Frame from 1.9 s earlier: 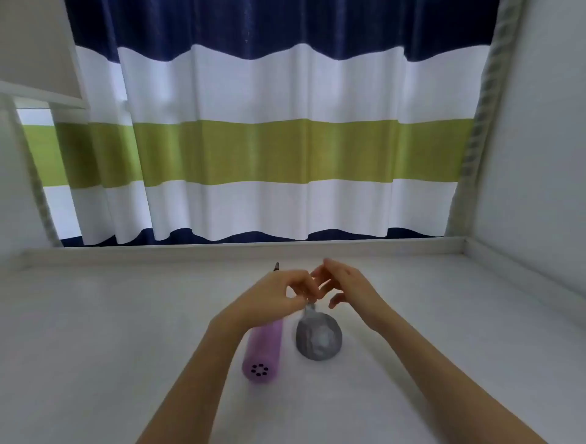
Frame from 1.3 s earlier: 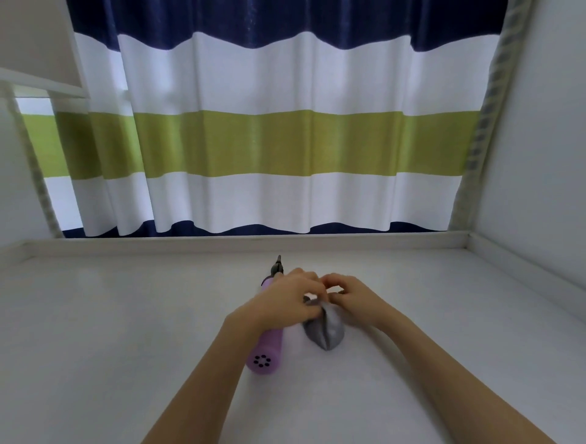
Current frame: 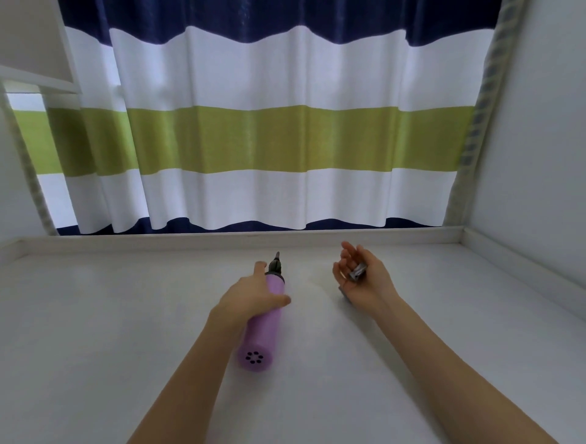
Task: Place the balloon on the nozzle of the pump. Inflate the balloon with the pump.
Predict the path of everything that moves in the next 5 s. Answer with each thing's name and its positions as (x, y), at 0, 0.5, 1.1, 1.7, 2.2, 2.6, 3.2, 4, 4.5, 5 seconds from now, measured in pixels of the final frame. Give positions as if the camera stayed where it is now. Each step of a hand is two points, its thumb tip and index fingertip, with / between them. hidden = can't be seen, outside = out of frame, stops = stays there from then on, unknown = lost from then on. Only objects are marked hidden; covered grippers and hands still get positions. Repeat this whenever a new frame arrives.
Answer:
silver balloon: (358, 273) (400, 261) (391, 263) (400, 279) (384, 286) (387, 287) (429, 292) (433, 270) (421, 282) (431, 279)
purple hand pump with black nozzle: (266, 316) (299, 286) (293, 284) (305, 290) (286, 293) (282, 294) (241, 297) (251, 299) (286, 299) (272, 301)
left hand: (289, 297)/(264, 265) (298, 304)/(312, 268) (293, 299)/(304, 265) (310, 304)/(317, 267) (291, 306)/(291, 260) (280, 297)/(275, 275) (238, 295)/(234, 276) (247, 295)/(241, 275) (278, 295)/(270, 275) (266, 295)/(259, 275)
right hand: (353, 246)/(341, 245) (410, 245)/(393, 231) (399, 245)/(380, 233) (363, 238)/(349, 240) (354, 251)/(349, 264) (353, 249)/(357, 261) (384, 243)/(390, 258) (378, 247)/(385, 262) (363, 252)/(370, 266) (374, 252)/(381, 264)

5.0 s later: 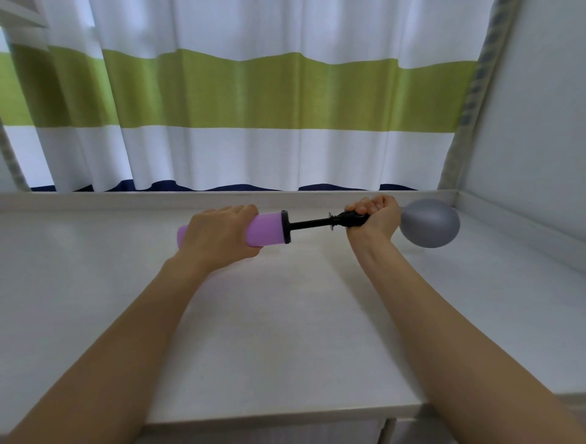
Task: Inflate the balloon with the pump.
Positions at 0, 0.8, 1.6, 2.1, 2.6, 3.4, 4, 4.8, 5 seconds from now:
silver balloon: (429, 222) (418, 224) (433, 226) (431, 223) (438, 230) (449, 228) (422, 228) (441, 226) (425, 224)
purple hand pump with black nozzle: (264, 230) (289, 229) (269, 225) (269, 229) (260, 226) (235, 229) (288, 229) (266, 227) (288, 229)
left hand: (258, 244)/(250, 222) (282, 243)/(272, 223) (261, 240)/(255, 218) (261, 243)/(255, 222) (251, 241)/(246, 218) (230, 242)/(225, 220) (279, 242)/(272, 220) (255, 240)/(251, 218) (278, 243)/(271, 222)
right hand: (371, 199)/(378, 209) (358, 197)/(363, 210) (372, 198)/(379, 210) (367, 199)/(374, 211) (376, 201)/(383, 212) (384, 202)/(392, 211) (357, 200)/(363, 212) (374, 203)/(380, 213) (358, 201)/(364, 213)

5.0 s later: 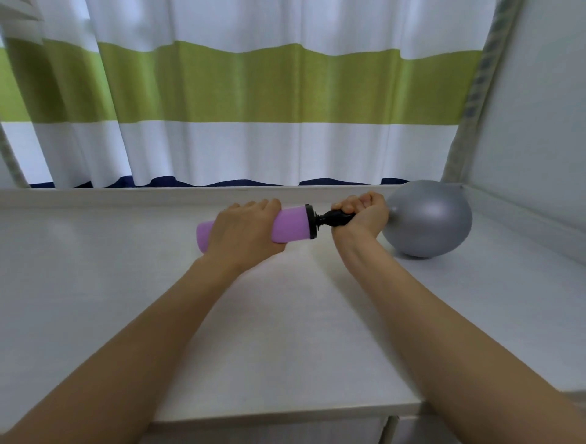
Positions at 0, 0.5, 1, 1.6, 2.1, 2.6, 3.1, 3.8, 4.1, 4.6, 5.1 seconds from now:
silver balloon: (428, 219) (452, 218) (444, 218) (445, 217) (456, 216) (434, 215) (465, 214) (433, 214) (458, 212) (450, 213) (437, 213)
purple hand pump with black nozzle: (288, 224) (251, 225) (271, 222) (270, 226) (257, 223) (291, 225) (237, 226) (287, 224) (254, 225) (267, 221) (282, 223)
left hand: (278, 239)/(271, 217) (246, 238)/(239, 216) (262, 237)/(254, 215) (266, 241)/(256, 218) (249, 236)/(242, 214) (285, 240)/(274, 218) (235, 240)/(227, 220) (283, 239)/(271, 216) (251, 240)/(243, 219) (260, 236)/(252, 213) (277, 239)/(267, 216)
right hand: (360, 195)/(366, 207) (380, 194)/(387, 206) (374, 195)/(381, 206) (374, 190)/(381, 203) (383, 200)/(390, 208) (361, 194)/(368, 206) (389, 198)/(397, 207) (359, 190)/(364, 204) (380, 193)/(388, 204) (373, 195)/(379, 205) (361, 189)/(367, 202)

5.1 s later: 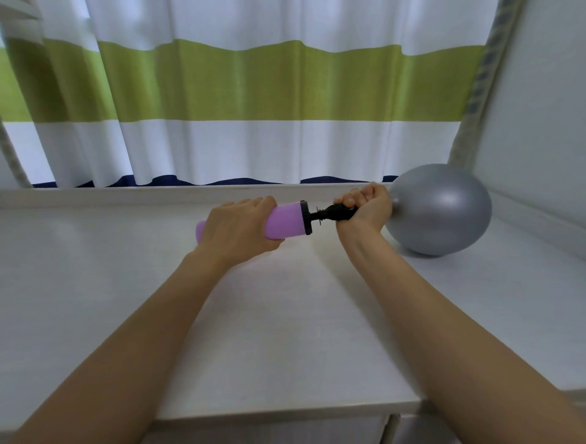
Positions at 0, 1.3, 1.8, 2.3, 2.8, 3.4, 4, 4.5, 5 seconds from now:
silver balloon: (440, 210) (448, 208) (468, 208) (442, 205) (471, 204) (444, 204) (478, 201) (457, 203) (462, 202)
purple hand pump with black nozzle: (283, 221) (272, 223) (250, 219) (291, 222) (234, 224) (288, 222) (238, 219) (287, 219) (265, 219)
left hand: (277, 238)/(268, 214) (266, 238)/(258, 216) (244, 236)/(238, 211) (286, 238)/(275, 215) (234, 240)/(227, 218) (282, 236)/(271, 215) (235, 235)/(228, 214) (284, 231)/(283, 198) (262, 234)/(263, 203)
right hand: (362, 186)/(368, 199) (366, 193)/(375, 204) (384, 192)/(391, 202) (362, 188)/(368, 202) (384, 197)/(392, 206) (359, 192)/(363, 204) (390, 197)/(398, 205) (369, 194)/(376, 203) (376, 189)/(385, 200)

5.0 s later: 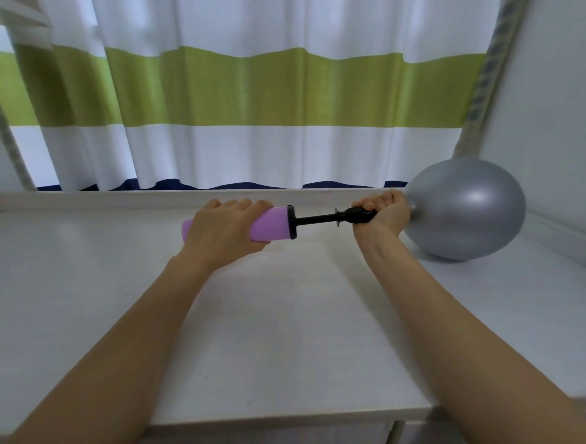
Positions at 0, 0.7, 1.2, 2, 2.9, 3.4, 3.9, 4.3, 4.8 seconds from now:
silver balloon: (464, 209) (452, 209) (477, 208) (449, 206) (463, 209) (470, 206) (485, 208) (457, 206) (480, 205)
purple hand pump with black nozzle: (269, 224) (296, 225) (246, 227) (291, 227) (288, 226) (273, 226) (260, 224) (293, 228) (251, 228)
left hand: (265, 239)/(267, 208) (292, 241)/(291, 210) (242, 242)/(241, 217) (288, 243)/(279, 220) (282, 242)/(274, 219) (268, 242)/(262, 218) (257, 239)/(250, 215) (291, 244)/(279, 219) (249, 242)/(242, 220)
right hand: (379, 195)/(388, 206) (365, 197)/(372, 209) (386, 201)/(394, 211) (362, 198)/(370, 208) (368, 199)/(375, 210) (376, 199)/(385, 208) (386, 203)/(394, 211) (362, 199)/(368, 210) (385, 201)/(391, 211)

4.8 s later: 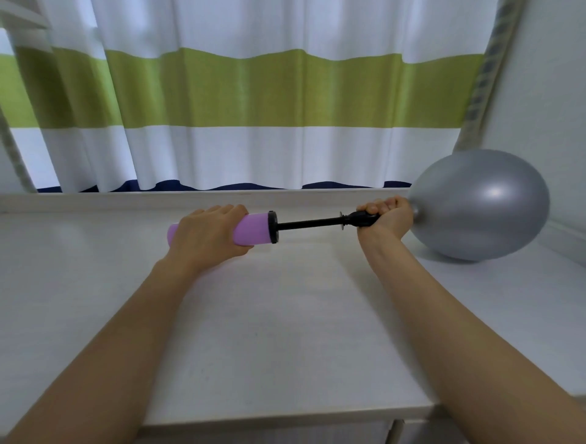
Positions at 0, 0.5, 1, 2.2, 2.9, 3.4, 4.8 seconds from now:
silver balloon: (479, 205) (476, 206) (460, 205) (457, 202) (495, 204) (460, 203) (464, 202)
purple hand pump with black nozzle: (251, 229) (275, 226) (295, 229) (297, 231) (243, 227) (296, 229) (295, 226)
left hand: (249, 243)/(242, 221) (272, 240)/(264, 216) (292, 247)/(279, 222) (294, 246)/(280, 225) (244, 242)/(236, 219) (295, 246)/(280, 223) (293, 241)/(279, 218)
right hand: (384, 201)/(390, 211) (380, 200)/(386, 209) (365, 194)/(372, 208) (364, 198)/(369, 210) (392, 204)/(399, 212) (362, 197)/(368, 209) (367, 192)/(372, 205)

